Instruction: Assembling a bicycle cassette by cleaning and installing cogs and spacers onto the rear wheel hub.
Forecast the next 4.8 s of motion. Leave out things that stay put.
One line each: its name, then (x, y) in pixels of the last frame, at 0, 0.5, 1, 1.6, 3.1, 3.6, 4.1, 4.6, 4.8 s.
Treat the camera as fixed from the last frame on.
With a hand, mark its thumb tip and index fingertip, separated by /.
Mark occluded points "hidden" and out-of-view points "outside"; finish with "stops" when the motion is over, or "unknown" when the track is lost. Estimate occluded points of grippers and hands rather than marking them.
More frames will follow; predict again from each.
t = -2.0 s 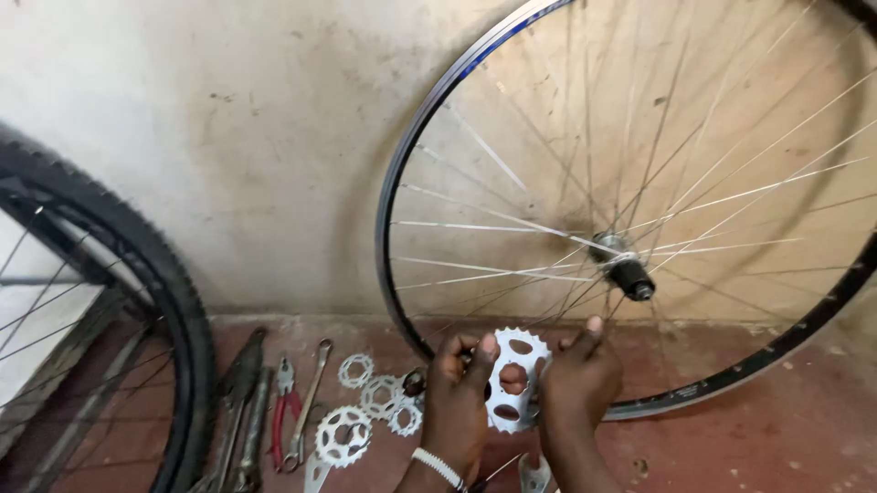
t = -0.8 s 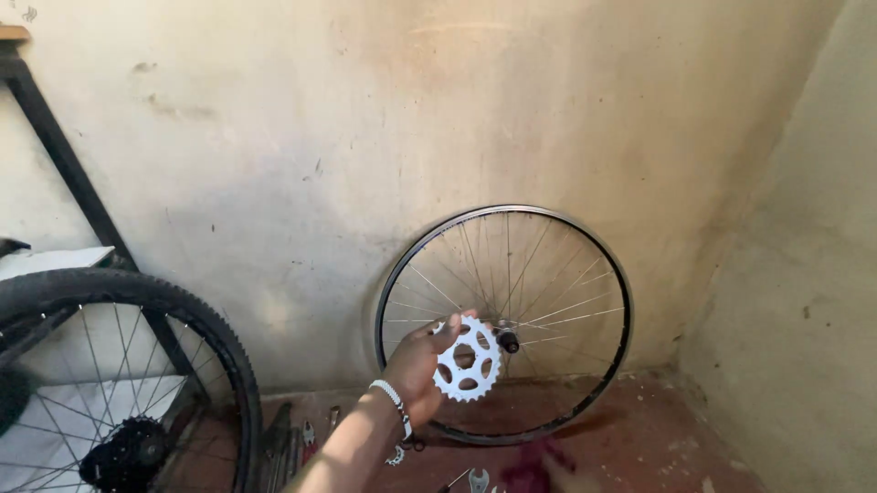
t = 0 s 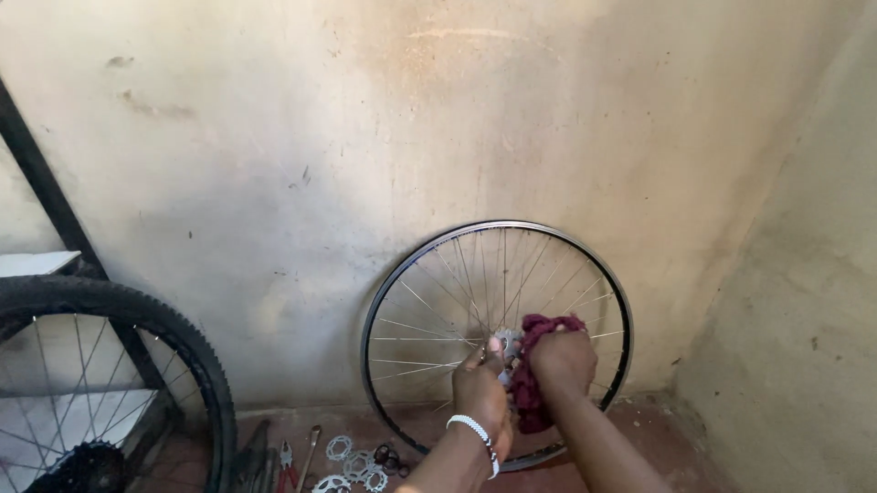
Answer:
large silver cassette cog: (506, 359) (491, 338) (491, 348) (505, 329) (450, 345) (468, 344) (486, 344) (461, 330) (458, 330)
maroon cleaning cloth: (537, 367) (518, 378) (512, 392) (505, 390) (541, 337) (498, 349) (535, 365) (477, 348) (476, 347)
left hand: (493, 341)/(511, 338) (465, 312)/(484, 311) (487, 320)/(507, 330) (479, 300)/(482, 326) (433, 306)/(443, 323) (477, 318)/(513, 327) (461, 320)/(480, 321) (429, 292)/(490, 310) (431, 292)/(491, 309)
right hand: (543, 327)/(551, 339) (497, 315)/(490, 322) (505, 309)/(499, 352) (522, 310)/(529, 316) (526, 322)/(535, 319) (495, 319)/(507, 320) (554, 301)/(529, 318) (478, 311)/(489, 313) (478, 309)/(488, 308)

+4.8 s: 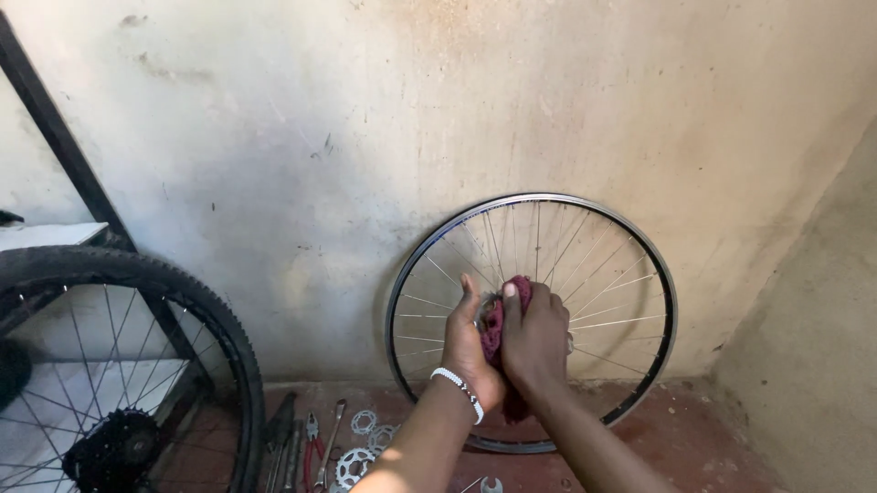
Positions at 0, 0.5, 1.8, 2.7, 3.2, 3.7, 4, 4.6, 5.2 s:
large silver cassette cog: (486, 315) (517, 327) (519, 331) (536, 338) (510, 346) (505, 336) (511, 323) (541, 305) (540, 321)
maroon cleaning cloth: (504, 331) (537, 326) (576, 330) (598, 364) (508, 397) (506, 389) (494, 375) (489, 397) (511, 390)
left hand: (458, 272)/(524, 293) (505, 287)/(542, 297) (511, 322)/(516, 302) (522, 313)/(537, 310) (495, 308)/(509, 300) (495, 293)/(510, 286) (461, 288)/(476, 306) (503, 337)/(492, 353) (515, 328)/(518, 314)
right hand: (508, 291)/(518, 289) (539, 283)/(554, 293) (613, 282)/(589, 297) (595, 310)/(599, 327) (524, 321)/(522, 318) (528, 328)/(535, 320) (545, 314)/(547, 308) (584, 294)/(578, 294) (572, 331)/(568, 337)

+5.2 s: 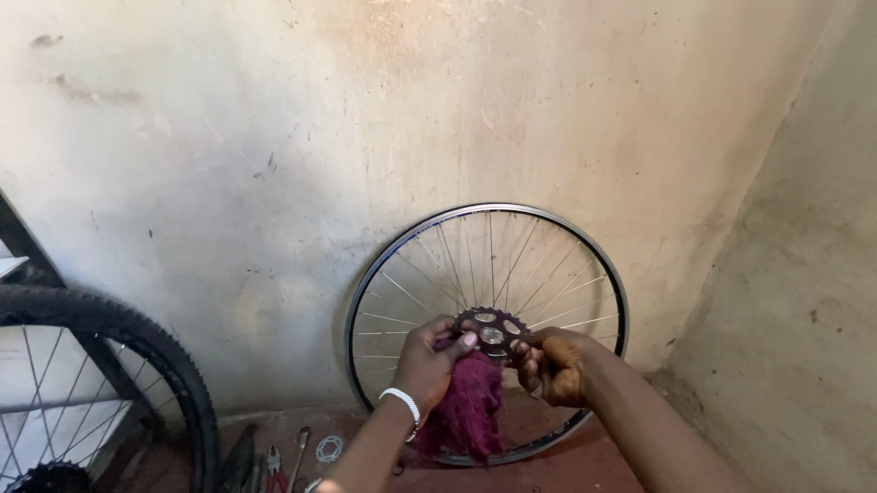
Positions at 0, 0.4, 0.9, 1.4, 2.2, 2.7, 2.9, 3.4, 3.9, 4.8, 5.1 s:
large silver cassette cog: (492, 334) (453, 346) (465, 342) (469, 338) (501, 364) (499, 364) (498, 363) (498, 361) (498, 362) (493, 354) (493, 352)
maroon cleaning cloth: (466, 407) (441, 404) (458, 388) (460, 384) (470, 419) (471, 417) (473, 415) (473, 411) (474, 411) (474, 403) (475, 401)
left hand: (467, 343)/(470, 329) (440, 353)/(436, 349) (456, 343)/(446, 342) (459, 343)/(453, 339) (481, 381)/(477, 370) (475, 381)/(474, 375) (474, 380)/(474, 374) (477, 376)/(473, 369) (475, 373)/(473, 367) (464, 365)/(465, 369) (464, 364)/(465, 368)
right hand: (524, 342)/(520, 348) (532, 362)/(530, 375) (491, 346)/(490, 364) (511, 339)/(502, 365) (511, 341)/(514, 342) (508, 348)/(511, 339) (508, 348)/(511, 339) (511, 348)/(513, 341) (510, 355)/(512, 344) (509, 347)/(516, 341) (509, 348)/(520, 346)

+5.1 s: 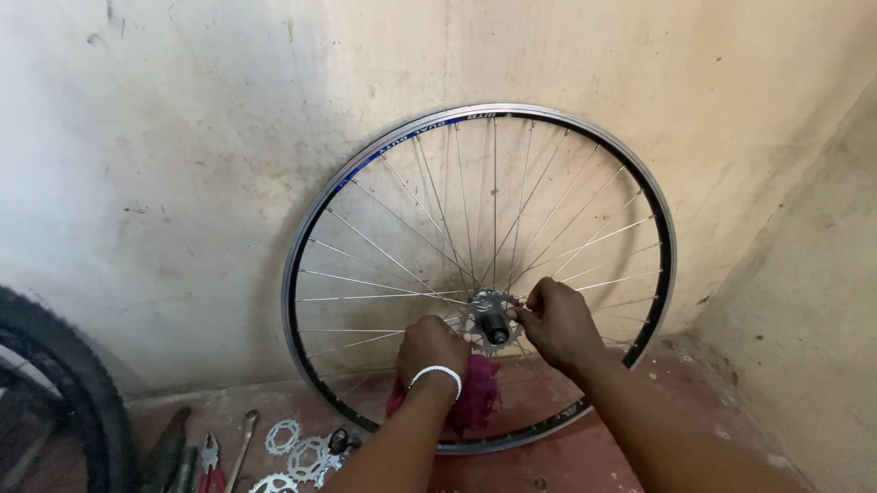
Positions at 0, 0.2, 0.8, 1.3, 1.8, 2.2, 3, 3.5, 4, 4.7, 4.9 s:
maroon cleaning cloth: (469, 390) (464, 398) (441, 413) (325, 462) (266, 473) (262, 469) (309, 460) (310, 460) (364, 435) (431, 391) (426, 424)
thin dark spacer ring: hidden hidden hidden hidden hidden hidden hidden hidden (429, 427) (452, 352) (503, 345)
left hand: (453, 341)/(454, 345) (446, 344)/(446, 347) (426, 352)/(433, 356) (339, 413)/(337, 416) (277, 428)/(272, 426) (272, 424)/(270, 420) (331, 419)/(322, 410) (329, 418)/(324, 415) (384, 388)/(394, 390) (461, 317)/(470, 335) (478, 370)/(482, 376)
right hand: (515, 317)/(530, 313) (516, 320)/(530, 315) (431, 366)/(431, 392) (388, 428)/(396, 443) (340, 459)/(332, 443) (330, 459)/(328, 452) (352, 482)/(354, 457) (353, 478)/(358, 456) (438, 422)/(442, 414) (466, 354)/(470, 345) (514, 344)/(519, 338)

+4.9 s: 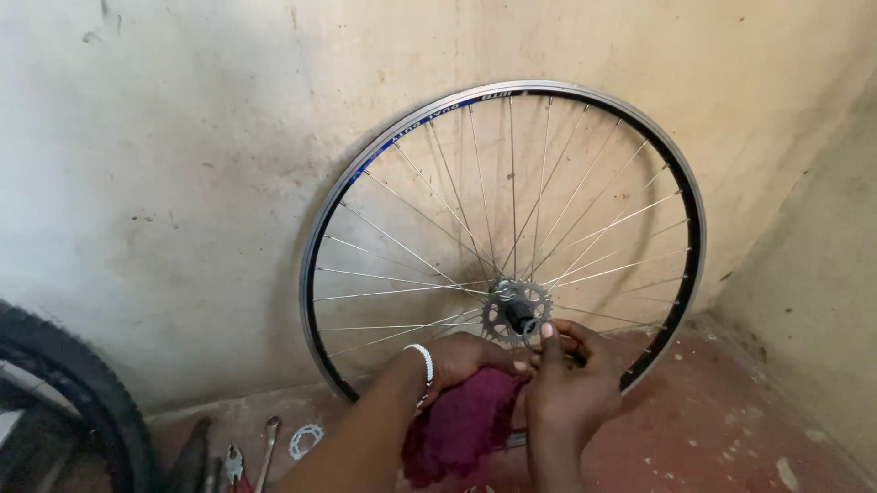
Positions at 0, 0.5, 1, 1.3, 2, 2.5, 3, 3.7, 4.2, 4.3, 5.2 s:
maroon cleaning cloth: (460, 425) (485, 384) (485, 383) (484, 380) (487, 375) (489, 376) (491, 375) (486, 375) (482, 379) (483, 380) (330, 462)
thin dark spacer ring: (537, 338) (524, 328) (526, 325) (522, 328) (522, 327) (522, 326) (522, 326) (521, 321) (517, 318) (519, 319) (511, 313)
left hand: (512, 365)/(516, 372) (508, 335)/(509, 321) (504, 331)/(507, 325) (503, 332)/(502, 324) (502, 334)/(500, 326) (503, 334)/(501, 325) (501, 335)/(500, 327) (498, 328)/(486, 327) (491, 317)/(482, 322) (493, 319)/(481, 327) (358, 410)/(345, 408)
right hand: (549, 336)/(553, 330) (542, 341)/(542, 320) (546, 339)/(547, 323) (543, 337)/(542, 323) (542, 333)/(539, 317) (543, 333)/(538, 318) (544, 334)/(538, 318) (543, 325)/(548, 325) (539, 318)/(547, 316) (539, 321)/(546, 320) (405, 441)/(408, 450)

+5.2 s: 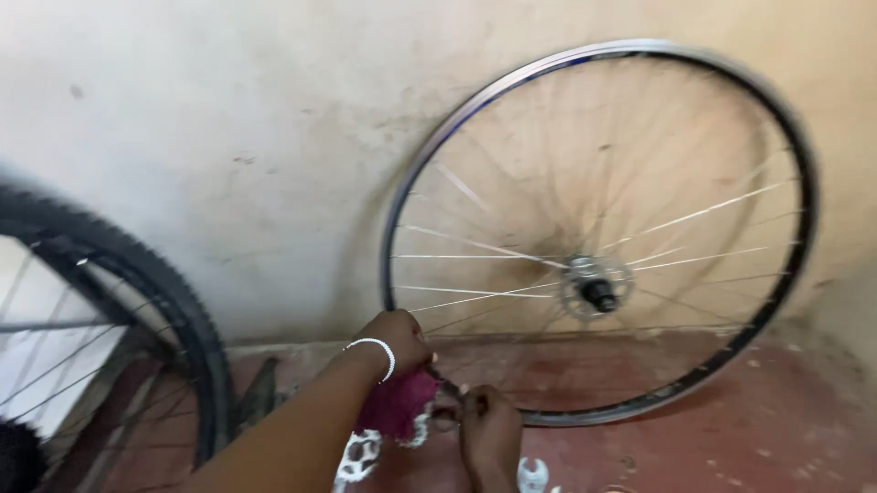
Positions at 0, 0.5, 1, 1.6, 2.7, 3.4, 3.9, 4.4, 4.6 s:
maroon cleaning cloth: (399, 404) (294, 423) (301, 421) (326, 387) (687, 362) (559, 365) (692, 451) (720, 344) (662, 327)
medium silver cassette cog: (358, 453) (358, 453) (360, 446) (385, 411) (754, 319) (751, 251) (635, 284) (524, 284) (573, 336)
left hand: (428, 360)/(415, 357) (316, 368)/(303, 376) (319, 367)/(305, 373) (356, 329)/(323, 332) (699, 232)/(654, 242) (506, 249)/(529, 276) (609, 224)/(617, 236) (529, 235)/(506, 241) (585, 278)/(577, 263)
right hand: (468, 396)/(468, 406) (365, 442)/(374, 418) (363, 442)/(361, 400) (389, 385)/(397, 375) (773, 297)/(786, 293) (865, 216)/(857, 210) (692, 338)/(659, 250) (739, 284)/(724, 269) (642, 287)/(651, 227)

